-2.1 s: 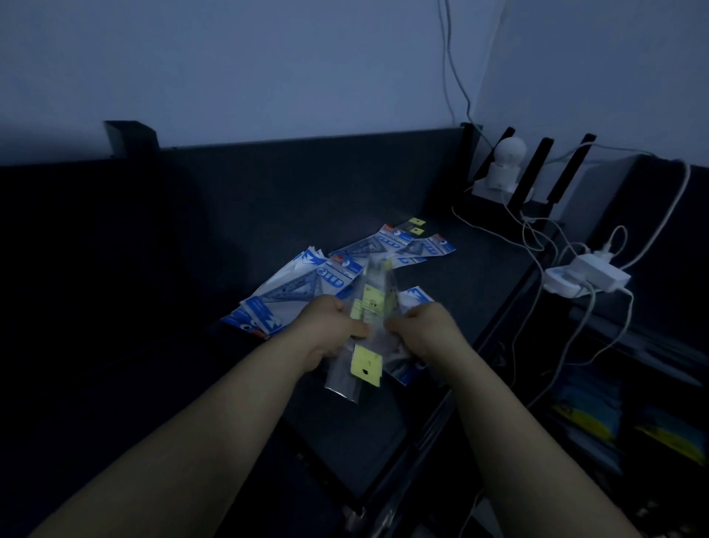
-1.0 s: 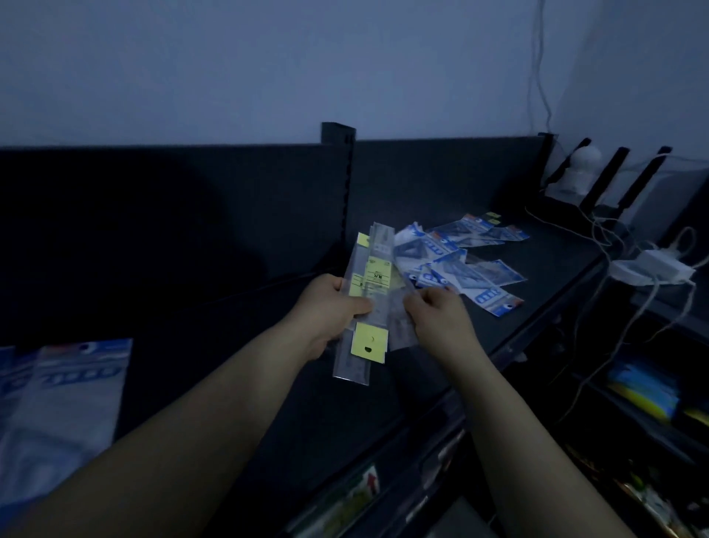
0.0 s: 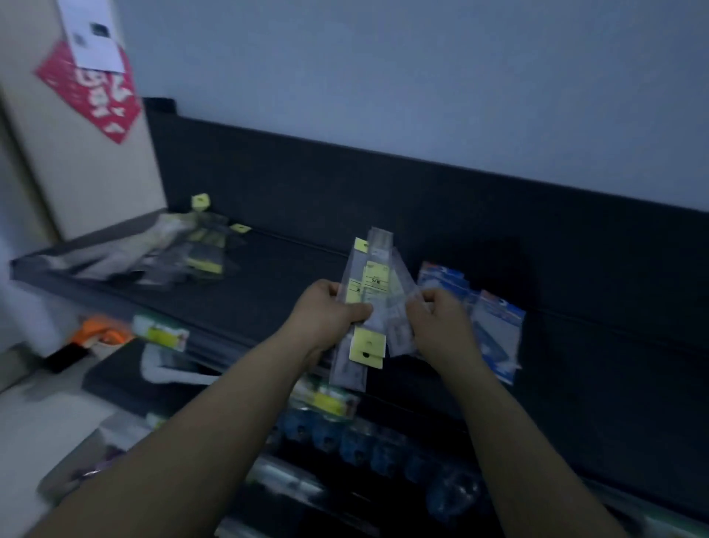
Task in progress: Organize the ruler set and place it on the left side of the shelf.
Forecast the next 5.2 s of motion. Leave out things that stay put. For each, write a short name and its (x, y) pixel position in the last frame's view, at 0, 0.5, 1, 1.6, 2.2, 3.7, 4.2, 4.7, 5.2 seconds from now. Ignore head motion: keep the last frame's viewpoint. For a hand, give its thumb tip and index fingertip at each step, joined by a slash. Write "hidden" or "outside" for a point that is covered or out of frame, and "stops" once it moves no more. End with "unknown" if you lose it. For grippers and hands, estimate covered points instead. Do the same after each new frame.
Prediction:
bunch of clear rulers with yellow labels: (372, 307) (171, 245) (179, 231) (179, 240) (154, 229) hidden hidden hidden hidden
left hand: (373, 306)/(354, 297) (184, 244)/(161, 241) (173, 225)/(157, 216) (183, 221)/(179, 216) (241, 239)/(257, 226) outside outside outside outside
right hand: (412, 296)/(407, 304) (230, 242)/(227, 251) (215, 229)/(219, 233) (217, 233)/(227, 237) (256, 250)/(274, 239) outside outside outside outside

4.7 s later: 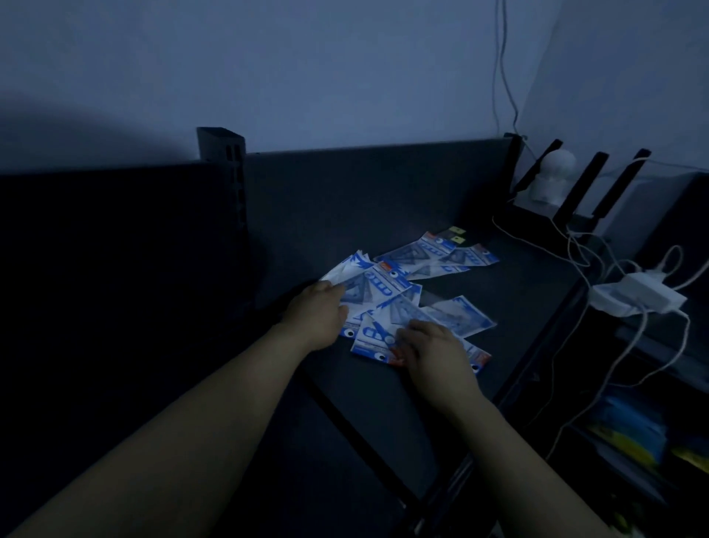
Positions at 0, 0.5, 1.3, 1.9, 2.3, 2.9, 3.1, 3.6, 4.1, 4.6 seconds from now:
stack of blue set square packs: (379, 300) (358, 337) (339, 358) (356, 345) (360, 358) (346, 330) (350, 332) (346, 335) (322, 336) (149, 383)
blue set square pack: (454, 317) (454, 317) (448, 323) (412, 348) (414, 346) (406, 346) (401, 346) (401, 351) (379, 351) (229, 415)
left hand: (346, 305)/(342, 290) (367, 342)/(335, 317) (345, 339)/(332, 335) (358, 322)/(350, 321) (373, 337)/(352, 325) (366, 314)/(345, 305) (364, 314)/(347, 299) (361, 320)/(361, 312) (332, 319)/(335, 308) (113, 379)/(133, 368)
right hand: (399, 341)/(395, 340) (406, 343)/(431, 313) (425, 337)/(416, 339) (440, 343)/(428, 346) (436, 339)/(433, 334) (419, 351)/(429, 316) (414, 347)/(421, 310) (401, 356)/(416, 328) (378, 353)/(394, 350) (226, 402)/(241, 398)

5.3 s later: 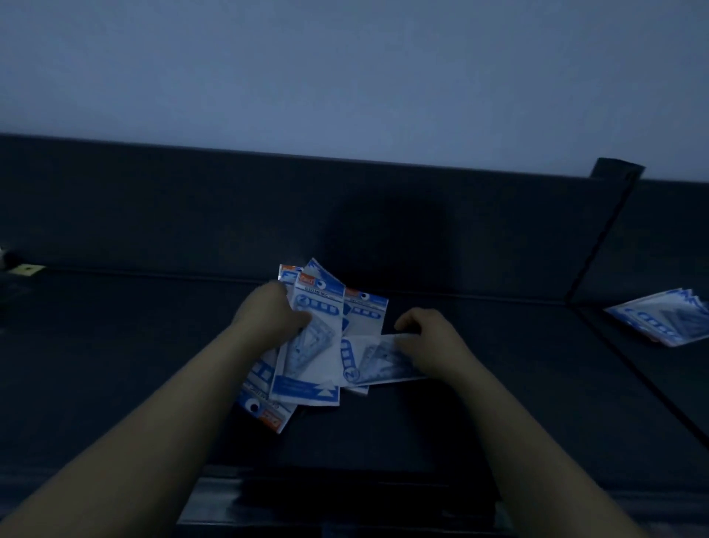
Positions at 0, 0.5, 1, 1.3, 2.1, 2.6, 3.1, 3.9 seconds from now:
stack of blue set square packs: (310, 338) (308, 323) (308, 323) hidden hidden hidden hidden hidden
blue set square pack: (380, 359) (429, 353) stops
stack of blue set square packs: (665, 316) (665, 316) (665, 316) (665, 316) (671, 328) (661, 330) (674, 345) (646, 324)
blue set square pack: outside outside outside outside outside outside (696, 337) (659, 305)
left hand: (310, 315)/(296, 307) (419, 288)/(407, 269) (586, 305)/(572, 294) (635, 309)/(613, 303) (681, 331)/(630, 308) (664, 327)/(633, 312) (690, 332)/(645, 325) (664, 332)/(630, 318)
right hand: (399, 337)/(396, 328) (474, 314)/(478, 289) (649, 344)/(645, 331) outside/(702, 335) outside outside outside outside

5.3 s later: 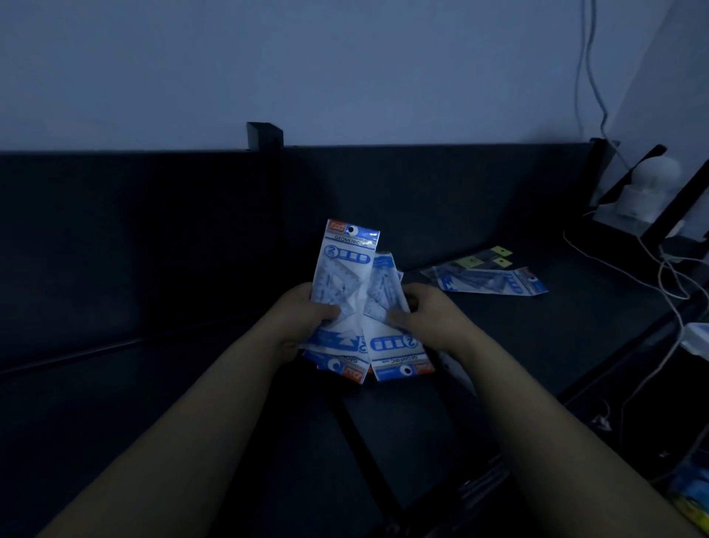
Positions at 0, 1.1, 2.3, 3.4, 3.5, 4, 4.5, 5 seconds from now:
stack of blue set square packs: (341, 302) outside outside stops
blue set square pack: (343, 283) outside outside stops
blue set square pack: (392, 319) outside outside stops
blue set square pack: (493, 282) (493, 282) (493, 282) (493, 282) (493, 282) (496, 282) (478, 292) (527, 308)
clear rulers with yellow labels: (471, 262) (471, 262) (471, 262) (471, 262) (471, 262) (451, 275) (437, 265) (451, 276)
left hand: (339, 313)/(341, 299) outside (35, 411)/(49, 372) (428, 293)/(416, 265) (433, 288)/(424, 260) (433, 288)/(423, 292) (407, 289)/(406, 292) (436, 288)/(426, 291)
right hand: (386, 313)/(388, 302) outside (146, 398)/(179, 347) (461, 303)/(479, 275) (460, 300)/(475, 277) (487, 307)/(484, 295) (470, 314)/(488, 288) (523, 320)/(545, 329)

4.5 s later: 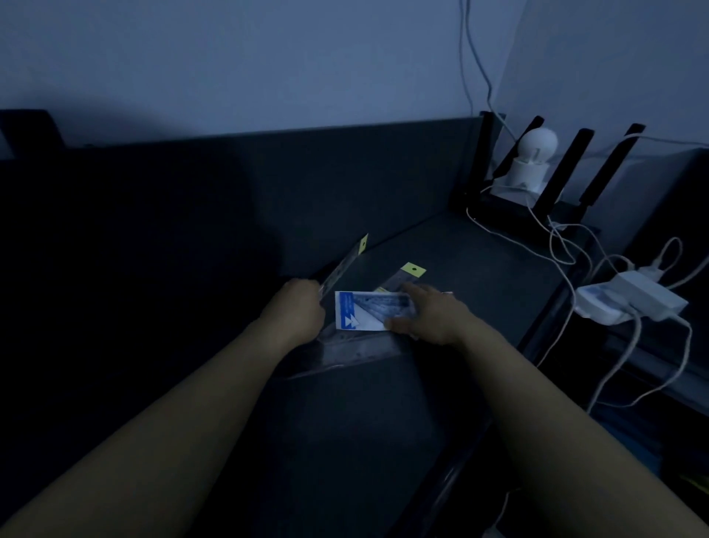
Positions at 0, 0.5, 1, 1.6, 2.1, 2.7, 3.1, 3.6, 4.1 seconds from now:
blue set square pack: (379, 311) (433, 316) (427, 327) (426, 334) (369, 372) outside hidden hidden hidden
clear rulers with yellow labels: (341, 270) (357, 281) (360, 300) (338, 348) (287, 338) outside hidden hidden hidden
clear ruler in plain sleeve: (349, 354) (349, 354) (349, 354) (343, 392) (278, 390) hidden hidden hidden hidden
left hand: (311, 303)/(311, 306) (341, 299)/(333, 302) (352, 328)/(330, 312) (305, 391)/(289, 375) (267, 401)/(262, 382) outside unknown
right hand: (383, 321)/(399, 285) (436, 318)/(459, 323) (450, 329)/(456, 328) (435, 331)/(442, 347) (381, 370)/(386, 386) outside unknown

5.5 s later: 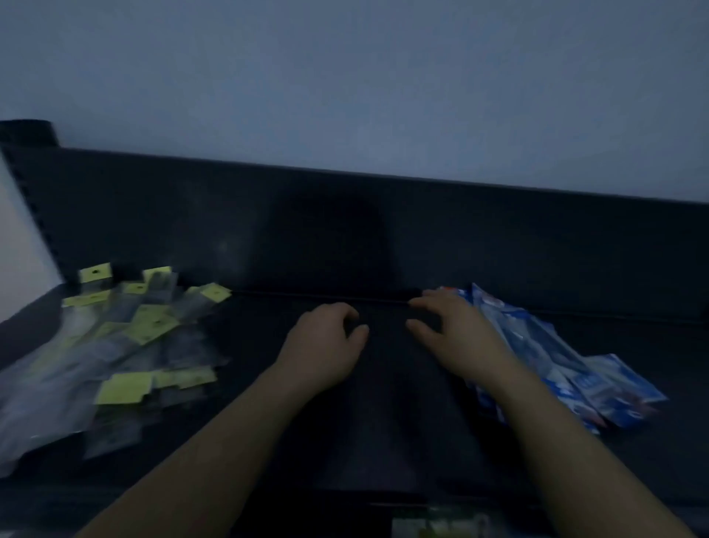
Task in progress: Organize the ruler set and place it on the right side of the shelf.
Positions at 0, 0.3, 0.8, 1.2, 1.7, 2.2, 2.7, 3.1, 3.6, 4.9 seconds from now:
blue set square pack: (626, 380) (626, 380) (626, 380) (592, 376) (551, 371) (600, 361) (589, 331) (547, 329) (546, 341) (468, 347)
blue set square pack: (526, 344) (526, 344) (526, 344) (526, 344) (508, 332) (507, 333) (531, 338) (540, 378) (506, 322) (442, 355)
left hand: (366, 323)/(356, 310) (496, 348)/(455, 321) (485, 349)/(437, 315) (506, 334)/(477, 354) (475, 323)/(471, 321) (474, 321)/(475, 322) (505, 338)/(499, 328) (516, 353)/(517, 346) (490, 328)/(488, 314) (444, 336)/(421, 324)
right hand: (407, 319)/(406, 299) (542, 357)/(547, 348) (524, 354)/(516, 324) (525, 347)/(506, 338) (551, 382)/(541, 339) (613, 352)/(614, 359) (597, 338)/(587, 330) (553, 320)/(545, 324) (541, 330)/(536, 338) (505, 330)/(506, 341)

